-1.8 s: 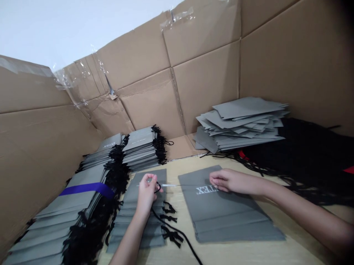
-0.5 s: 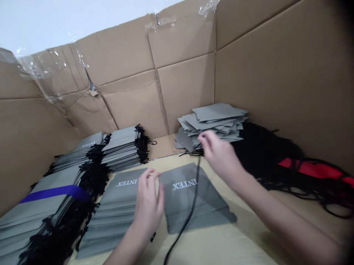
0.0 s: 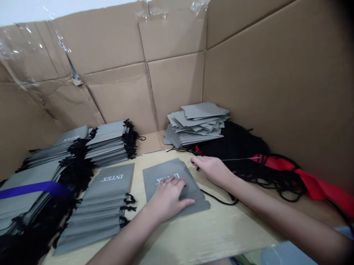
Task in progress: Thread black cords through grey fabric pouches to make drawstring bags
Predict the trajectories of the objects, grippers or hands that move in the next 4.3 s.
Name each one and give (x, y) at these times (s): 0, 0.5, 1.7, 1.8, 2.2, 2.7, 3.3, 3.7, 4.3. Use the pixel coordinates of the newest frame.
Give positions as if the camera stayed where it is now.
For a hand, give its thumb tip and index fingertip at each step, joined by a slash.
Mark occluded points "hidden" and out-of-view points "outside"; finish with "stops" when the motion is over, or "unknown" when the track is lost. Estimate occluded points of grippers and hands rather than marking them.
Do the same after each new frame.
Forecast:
grey INTEX fabric pouch: (165, 180) (156, 184) (160, 171) (161, 171) (162, 170) (163, 169) (163, 169) (164, 168) (165, 171)
long black cord: (218, 200) (210, 201) (228, 185) stops
thin metal threading needle: (232, 159) (221, 163) (222, 178) stops
left hand: (194, 202)/(188, 187) (185, 192)/(182, 188) (169, 185)/(176, 180) (170, 186)/(177, 180) (169, 189)/(179, 183) (171, 189)/(179, 183) (172, 189)/(179, 183) (172, 189)/(179, 183) (174, 191)/(181, 184)
right hand: (198, 164)/(192, 165) (186, 172)/(180, 171) (188, 184)/(176, 170) (188, 186)/(176, 171) (188, 189)/(175, 172) stops

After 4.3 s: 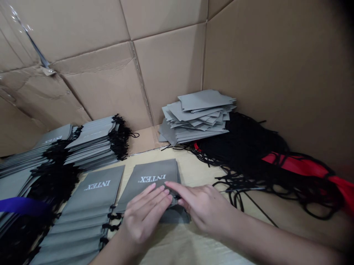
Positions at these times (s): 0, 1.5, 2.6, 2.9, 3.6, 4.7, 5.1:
grey INTEX fabric pouch: (151, 184) (142, 186) (142, 189) (135, 183) (135, 190) (147, 180) (148, 180)
long black cord: (237, 200) (183, 203) (221, 191) (206, 218) (225, 200) (212, 205) (213, 200)
thin metal threading needle: (228, 191) (234, 190) (227, 194) (202, 183) hidden (159, 172) (168, 175)
left hand: (163, 210)/(172, 199) (157, 190)/(160, 195) (168, 199)/(167, 204) (152, 188)/(152, 193) (159, 199)/(158, 204) (124, 177)/(124, 175) (125, 174)/(126, 174)
right hand: (181, 201)/(167, 184) (187, 191)/(172, 187) (183, 202)/(178, 206) (181, 186)/(182, 189) (180, 196)/(181, 202) (186, 175)/(179, 174) (191, 175)/(183, 176)

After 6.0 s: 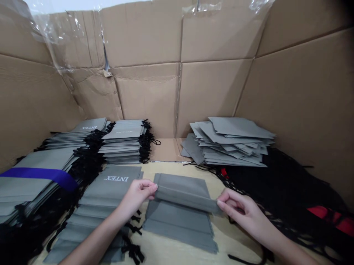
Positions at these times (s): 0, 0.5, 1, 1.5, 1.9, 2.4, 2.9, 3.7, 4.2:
grey INTEX fabric pouch: (185, 197) (185, 199) (189, 196) (188, 196) (187, 198) (188, 199) (194, 201) (195, 197) (196, 205)
long black cord: (256, 262) (255, 253) (260, 248) (254, 245) (254, 244) (253, 242) (252, 236) (251, 233) (254, 238)
thin metal threading needle: (187, 196) (184, 194) (187, 190) (186, 188) (186, 191) (185, 193) (189, 190) (195, 185) (194, 192)
left hand: (160, 186)/(157, 194) (157, 180)/(154, 190) (159, 184)/(156, 185) (158, 183)/(156, 184) (157, 185)/(151, 187) (149, 187)/(149, 191) (156, 188)/(155, 182) (149, 184)/(149, 183) (160, 188)/(161, 190)
right hand: (217, 201)/(222, 209) (217, 201)/(228, 212) (220, 194)/(229, 202) (219, 197)/(225, 205) (219, 198)/(226, 206) (218, 199)/(226, 209) (224, 192)/(231, 200) (229, 189)/(235, 196) (224, 192)/(230, 199)

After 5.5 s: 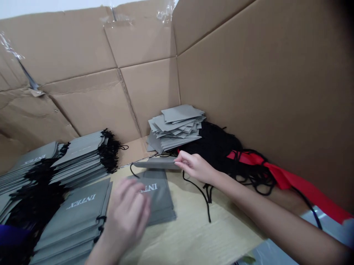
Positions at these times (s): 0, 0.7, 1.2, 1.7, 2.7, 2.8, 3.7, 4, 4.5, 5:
grey INTEX fabric pouch: (158, 163) (156, 166) (158, 169) (156, 169) (157, 167) (157, 167) (159, 163) (157, 167) (142, 182) (142, 186)
long black cord: (201, 191) (205, 202) (207, 211) (214, 221) (206, 211) (207, 215) (196, 205) (193, 205) (179, 208) (179, 209)
short black cord: (210, 193) (217, 199) (211, 192) (217, 201) (212, 197) (212, 198) (89, 208) (38, 211) (59, 203) (59, 203)
left hand: (147, 199)/(151, 201) (215, 204)/(216, 198) (208, 196)/(220, 198) (221, 205)/(220, 202) (209, 198)/(216, 199) (211, 201)/(217, 204) unknown
right hand: (176, 164)/(179, 165) (176, 160)/(180, 161) (178, 162)/(181, 162) (179, 163)/(180, 162) (178, 160)/(181, 160) (178, 160)/(181, 160) (180, 157)/(184, 158) (177, 159)/(181, 161) (169, 168)/(174, 171) (169, 170)/(173, 174)

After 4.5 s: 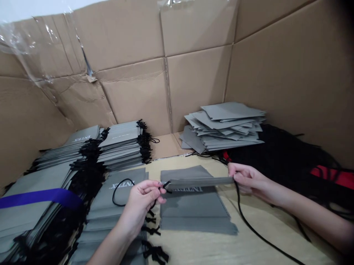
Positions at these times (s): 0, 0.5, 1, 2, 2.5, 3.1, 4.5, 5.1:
grey INTEX fabric pouch: (198, 184) (199, 188) (197, 192) (189, 193) (189, 192) (189, 191) (189, 191) (187, 193)
long black cord: (252, 228) (254, 230) (254, 235) (241, 226) (241, 228) (240, 224) (242, 225) (238, 221)
thin metal threading needle: (195, 182) (195, 186) (193, 189) (185, 188) (185, 188) (186, 186) (186, 186) (184, 188)
short black cord: (117, 188) (117, 188) (117, 188) (137, 188) (126, 181) (124, 182) (129, 178) (121, 183)
left hand: (163, 189)/(160, 186) (161, 192)/(160, 188) (158, 195)/(164, 188) (147, 187)/(141, 184) (149, 178)/(147, 181) (147, 185)/(141, 182) (145, 185)/(139, 194) (146, 182)/(141, 174)
right hand: (234, 174)/(235, 179) (234, 177)/(234, 182) (228, 184)/(230, 187) (220, 186)/(219, 192) (218, 188)/(214, 193) (217, 185)/(214, 190) (219, 184)/(216, 191) (217, 187)/(217, 196)

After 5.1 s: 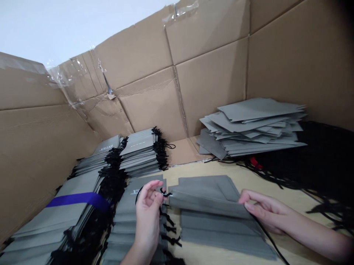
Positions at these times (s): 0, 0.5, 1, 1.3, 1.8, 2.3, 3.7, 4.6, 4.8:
grey INTEX fabric pouch: (207, 205) (208, 207) (213, 198) (218, 209) (199, 203) (196, 201) (188, 201) (198, 207) (203, 206)
long black cord: (274, 244) (276, 245) (289, 248) outside (294, 258) (299, 261) (281, 243) (305, 249) (319, 249)
thin metal threading needle: (203, 199) (204, 200) (209, 199) (216, 209) (250, 188) (248, 189) (221, 198) (246, 227) (248, 226)
short black cord: (139, 191) (140, 190) (154, 190) (152, 198) (160, 200) hidden (164, 222) (159, 204) (155, 210)
left hand: (162, 191)/(157, 182) (169, 196)/(163, 191) (145, 178)/(140, 172) (197, 220)/(196, 210) (180, 211)/(176, 222) (177, 209)/(170, 222) (166, 202)/(161, 213) (168, 223)/(171, 199) (188, 233)/(207, 215)
right hand: (242, 200)/(244, 211) (242, 203)/(245, 211) (244, 195)/(243, 201) (250, 205)/(243, 208) (270, 185)/(275, 197) (272, 180)/(292, 196) (218, 199)/(218, 203) (233, 183)/(234, 198) (239, 199)/(237, 197)

